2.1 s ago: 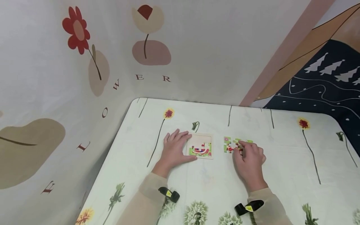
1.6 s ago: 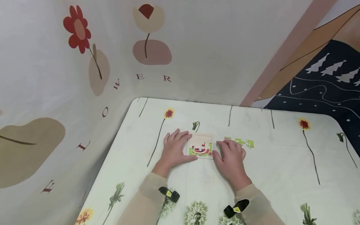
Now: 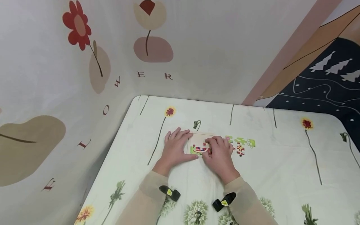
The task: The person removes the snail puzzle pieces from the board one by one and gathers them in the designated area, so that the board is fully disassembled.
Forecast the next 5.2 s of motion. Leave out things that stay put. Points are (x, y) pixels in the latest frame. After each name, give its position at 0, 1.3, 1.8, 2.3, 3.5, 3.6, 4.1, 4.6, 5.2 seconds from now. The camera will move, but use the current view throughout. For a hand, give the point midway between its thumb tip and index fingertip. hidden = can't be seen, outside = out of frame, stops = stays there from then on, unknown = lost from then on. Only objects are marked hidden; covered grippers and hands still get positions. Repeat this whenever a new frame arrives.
green and red snail puzzle edge piece: (206, 145) (206, 145) (206, 145) (207, 144) (225, 148) (229, 149) (251, 152) stops
right hand: (202, 146) (203, 144) (203, 145) (202, 144) (218, 145) (223, 146) (243, 152) (247, 157) (246, 155)

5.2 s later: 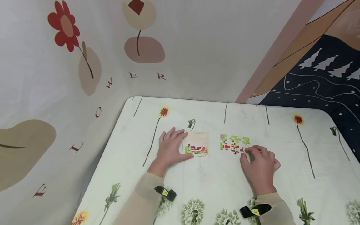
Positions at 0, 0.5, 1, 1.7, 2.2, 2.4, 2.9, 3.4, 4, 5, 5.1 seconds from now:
green corner puzzle piece with snail tail: (188, 149) (188, 149) (188, 149) (188, 149) (188, 149) (188, 149) (188, 149) (190, 150) (194, 148) (221, 157) (221, 158)
right hand: (240, 153) (213, 152) (191, 150) (182, 148) (182, 148) (183, 148) (183, 149) (184, 150) (191, 148) (219, 158) (219, 159)

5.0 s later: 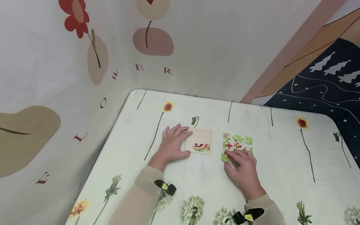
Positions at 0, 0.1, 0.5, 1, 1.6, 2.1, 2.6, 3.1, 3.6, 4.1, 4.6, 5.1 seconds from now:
right hand: (221, 157) (221, 158) (218, 158) (221, 159) (218, 158) (201, 150) (196, 147) (196, 148) (196, 147) (196, 148) (195, 149) (193, 152)

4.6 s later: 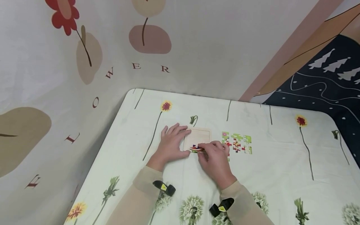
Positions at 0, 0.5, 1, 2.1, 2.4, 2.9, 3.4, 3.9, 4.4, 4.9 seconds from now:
puzzle edge piece with striped snail shell: (196, 149) (194, 150) (195, 150) (205, 148) (230, 150) (239, 154) stops
right hand: (193, 149) (191, 152) (190, 152) (200, 150) (225, 152) (235, 157) (234, 158) (235, 157) (226, 149) (200, 145)

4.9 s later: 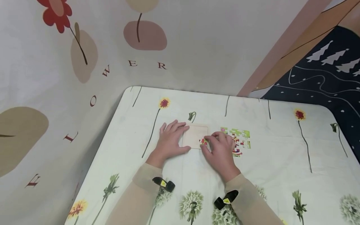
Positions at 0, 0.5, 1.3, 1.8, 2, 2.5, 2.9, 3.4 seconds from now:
green and red corner puzzle piece: (203, 142) (203, 143) (202, 143) (208, 141) (216, 141) (228, 142) (247, 147) (248, 152)
right hand: (199, 142) (198, 144) (197, 143) (202, 142) (210, 142) (224, 144) (245, 150) (246, 155)

